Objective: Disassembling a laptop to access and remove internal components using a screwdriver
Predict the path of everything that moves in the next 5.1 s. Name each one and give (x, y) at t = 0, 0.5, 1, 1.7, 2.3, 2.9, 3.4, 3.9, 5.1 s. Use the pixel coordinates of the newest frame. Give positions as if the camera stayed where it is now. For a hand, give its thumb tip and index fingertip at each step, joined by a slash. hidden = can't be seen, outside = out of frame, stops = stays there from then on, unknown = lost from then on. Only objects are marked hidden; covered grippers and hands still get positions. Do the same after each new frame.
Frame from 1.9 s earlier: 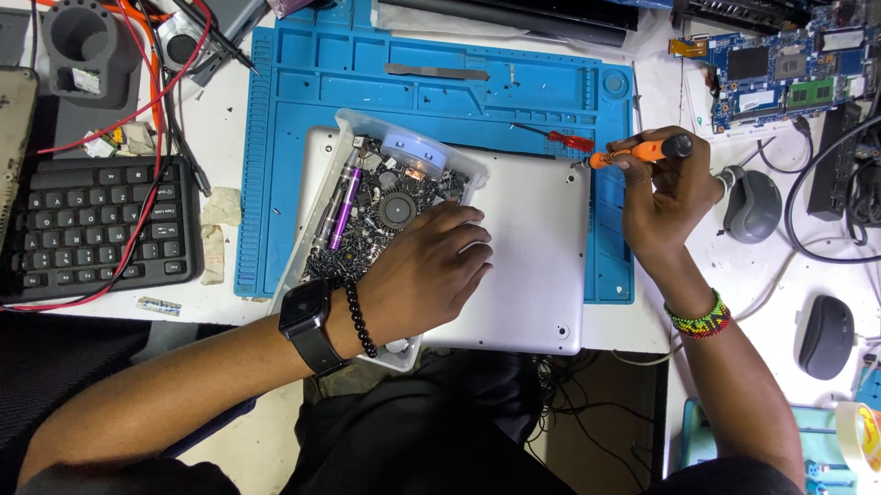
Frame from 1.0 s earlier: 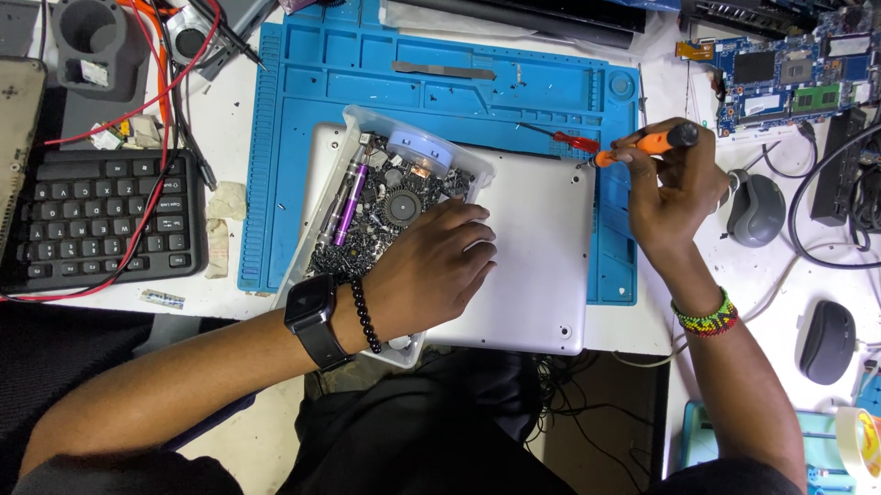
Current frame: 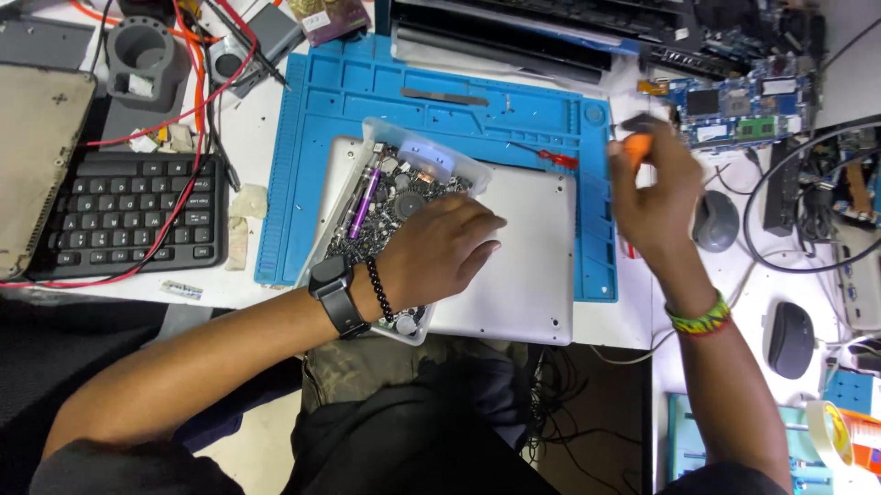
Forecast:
orange precision screwdriver: (635, 146) (569, 172) (566, 183) (565, 113) (531, 155) (538, 200) (541, 204) stops
left hand: (496, 249)/(499, 225) (491, 247)/(491, 237) (491, 246)/(493, 237) (489, 249)/(492, 242) (387, 252)/(384, 239) (368, 222)/(371, 235) (361, 193)/(365, 199) (370, 199)/(367, 203) (358, 269)/(351, 270)
right hand: (612, 141)/(622, 127) (567, 178)/(567, 164) (574, 179)/(563, 170) (566, 119)/(556, 89) (543, 126)/(495, 152) (530, 180)/(534, 214) (531, 188)/(534, 217) (533, 193)/(533, 218) (530, 196)/(534, 221)

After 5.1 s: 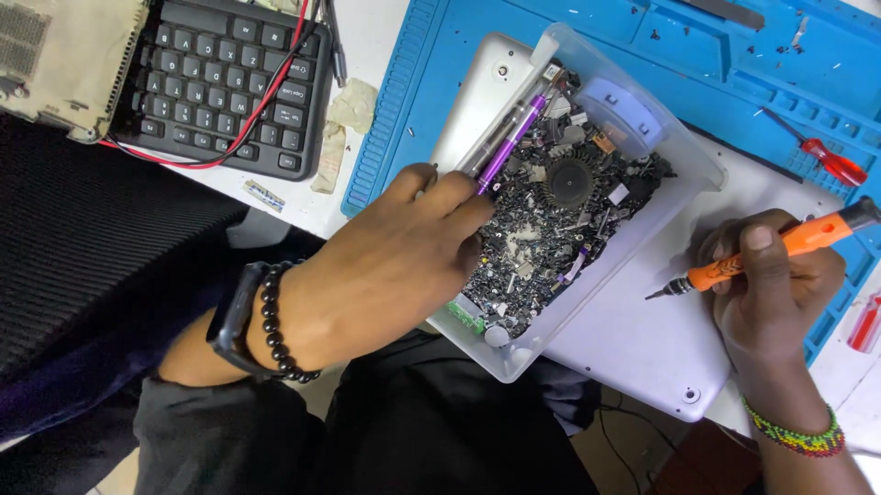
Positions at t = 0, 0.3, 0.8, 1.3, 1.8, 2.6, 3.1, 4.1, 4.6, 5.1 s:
left hand: (451, 260)/(443, 258) (462, 231)/(454, 235) (446, 257)/(450, 244) (463, 232)/(460, 234) (474, 218)/(460, 237) (492, 203)/(492, 216) (517, 264)/(513, 259) (481, 371)/(458, 353) (489, 333)/(469, 341) (498, 321)/(482, 315)

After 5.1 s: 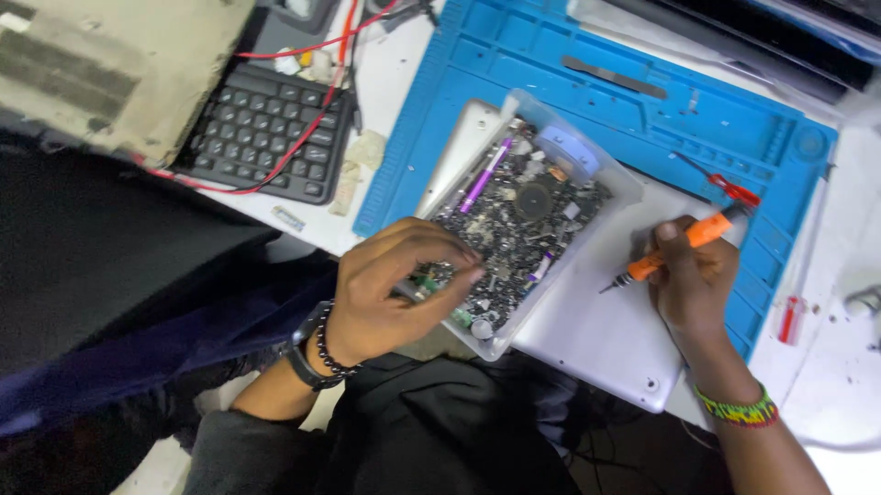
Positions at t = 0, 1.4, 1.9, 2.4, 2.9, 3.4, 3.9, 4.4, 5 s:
left hand: (482, 269)/(470, 261) (483, 260)/(514, 247) (504, 227)/(549, 204) (486, 238)/(501, 237) (488, 210)/(494, 221) (463, 219)/(484, 227) (463, 256)/(474, 258) (475, 236)/(489, 237) (462, 216)/(525, 183)

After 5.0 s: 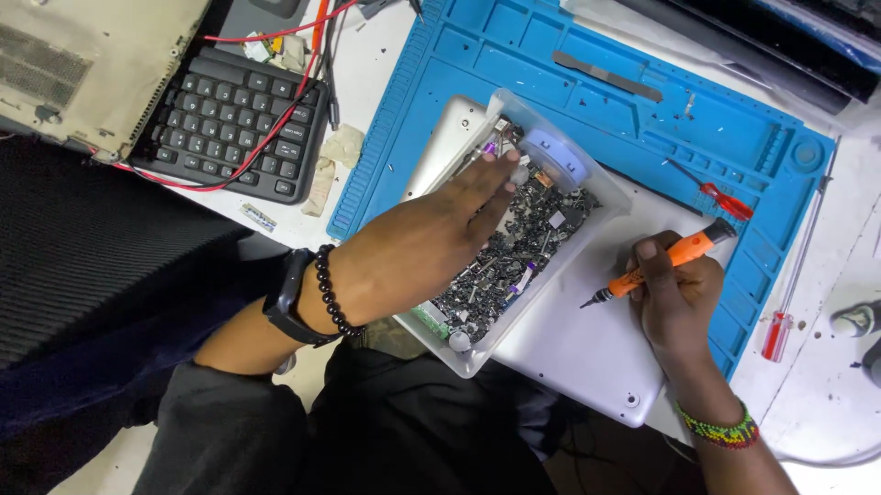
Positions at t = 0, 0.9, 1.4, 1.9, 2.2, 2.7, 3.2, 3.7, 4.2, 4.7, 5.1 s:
purple metal screwdriver: (489, 148) (491, 203) (512, 265) (478, 271) stops
left hand: (440, 222)/(508, 189) (445, 264)/(514, 230) (453, 313)/(527, 295) (454, 207)/(473, 218) (471, 195)/(469, 207) (483, 189)/(497, 182) (493, 200)/(499, 198) (490, 175)/(507, 161) (530, 176)/(538, 159) (550, 176)/(592, 153) (472, 208)/(470, 201)
right hand: (646, 242)/(642, 287) (645, 244)/(637, 292) (643, 243)/(639, 288) (640, 242)/(637, 286) (643, 244)/(634, 279) (633, 240)/(619, 265) (636, 240)/(621, 267) (641, 243)/(634, 289) stops

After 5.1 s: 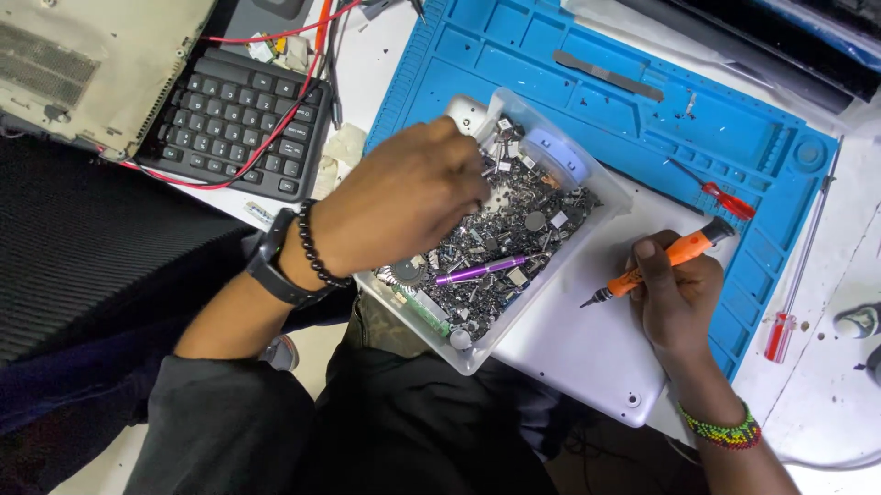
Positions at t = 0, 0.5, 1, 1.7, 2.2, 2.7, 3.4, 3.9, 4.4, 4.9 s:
left hand: (477, 207)/(475, 200) (493, 206)/(491, 207) (505, 206)/(497, 200) (515, 206)/(522, 182) (511, 236)/(525, 192) (500, 214)/(516, 186) (498, 219)/(513, 195) (456, 187)/(489, 184) (507, 207)/(496, 191) (470, 191)/(502, 177)
right hand: (643, 241)/(637, 288) (636, 237)/(623, 265) (637, 240)/(622, 265) (641, 239)/(627, 267) (643, 243)/(639, 283) (645, 244)/(637, 284) (643, 244)/(642, 286) (643, 241)/(637, 284) stops

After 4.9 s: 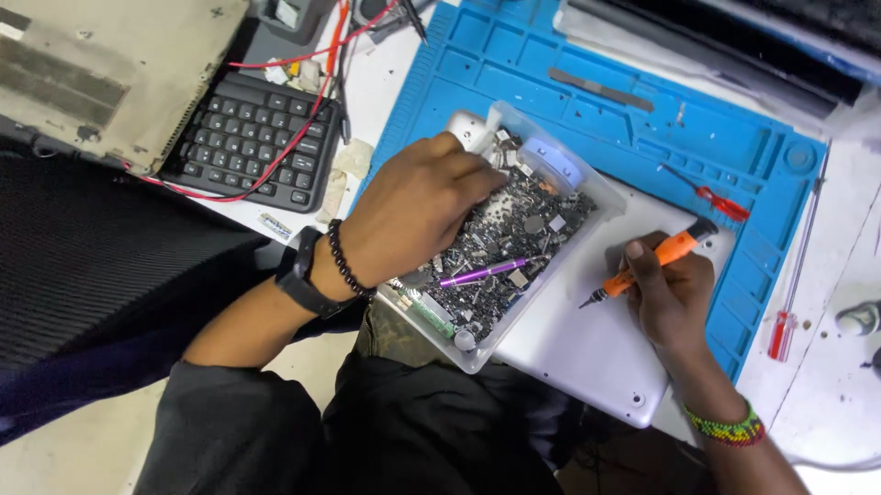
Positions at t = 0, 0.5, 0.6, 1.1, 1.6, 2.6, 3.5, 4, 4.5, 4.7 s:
orange precision screwdriver: (647, 265) (648, 265) (646, 266) (650, 265) (650, 266) (625, 259) (599, 287) stops
long screwdriver with clear red handle: (800, 268) (800, 268) (800, 268) (800, 268) (800, 268) (800, 268) (799, 270) outside outside outside
left hand: (468, 195)/(498, 181) (459, 202)/(453, 208) (475, 200)/(464, 205) (511, 231)/(511, 228) (508, 249)/(513, 247) (453, 268)/(457, 275) (569, 270)/(584, 277) (612, 224)/(630, 229) (609, 223)/(625, 232) (607, 217)/(626, 216)
right hand: (633, 242)/(630, 285) (632, 242)/(623, 275) (629, 241)/(616, 268) (631, 239)/(616, 268) (629, 240)/(618, 270) (615, 248)/(621, 245) (764, 287)/(821, 294) outside outside outside

